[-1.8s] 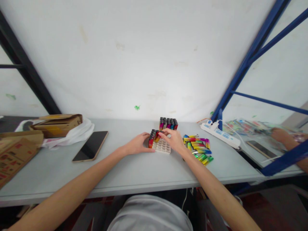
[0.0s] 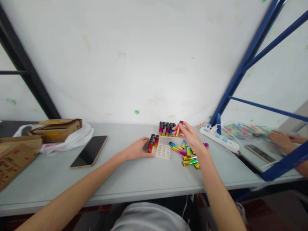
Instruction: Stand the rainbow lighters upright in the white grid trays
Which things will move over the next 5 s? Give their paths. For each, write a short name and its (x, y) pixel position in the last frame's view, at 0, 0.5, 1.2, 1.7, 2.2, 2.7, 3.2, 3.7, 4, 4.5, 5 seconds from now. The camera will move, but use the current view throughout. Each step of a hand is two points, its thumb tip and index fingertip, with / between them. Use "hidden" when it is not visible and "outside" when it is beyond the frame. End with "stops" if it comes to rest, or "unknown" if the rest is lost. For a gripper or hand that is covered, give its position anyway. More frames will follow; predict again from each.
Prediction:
red-yellow rainbow lighter: (180, 128) (171, 133) (173, 134) (172, 134) (158, 142) (157, 143) stops
magenta-yellow rainbow lighter: hidden hidden hidden hidden hidden hidden (182, 152) (179, 151) (174, 145) (173, 135) (172, 136)
right hand: (179, 125)/(177, 128) (165, 130)/(169, 137) (167, 131)/(172, 139) (167, 132)/(170, 138) (157, 141)/(162, 146) (156, 148)/(161, 151) (179, 137)/(180, 139) (176, 152)/(176, 151) (171, 143)/(171, 143) (169, 135)/(170, 136) (171, 129)/(165, 133)

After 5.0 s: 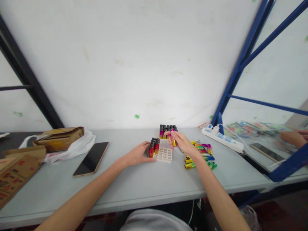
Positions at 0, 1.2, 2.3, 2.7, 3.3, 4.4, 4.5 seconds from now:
magenta-yellow rainbow lighter: (173, 139) (173, 138) (157, 148) stops
right hand: (171, 132)/(165, 136) (167, 138)/(173, 144) (158, 149)/(161, 154) (156, 151)/(158, 151) (194, 131)/(191, 135) (174, 135)/(175, 135) (169, 135)/(171, 137)

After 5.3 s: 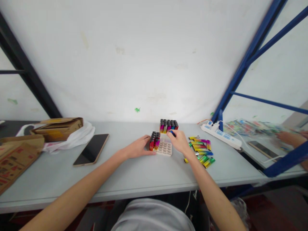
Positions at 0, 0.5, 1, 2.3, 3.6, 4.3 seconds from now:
blue-yellow rainbow lighter: (173, 133) (172, 134) (170, 133) (157, 144) stops
green-yellow rainbow lighter: hidden hidden hidden hidden (183, 140) (175, 129)
right hand: (168, 132)/(173, 139) (166, 131)/(172, 139) (165, 132)/(167, 137) (158, 146)/(160, 148) (184, 143)/(185, 137) (171, 126)/(173, 133)

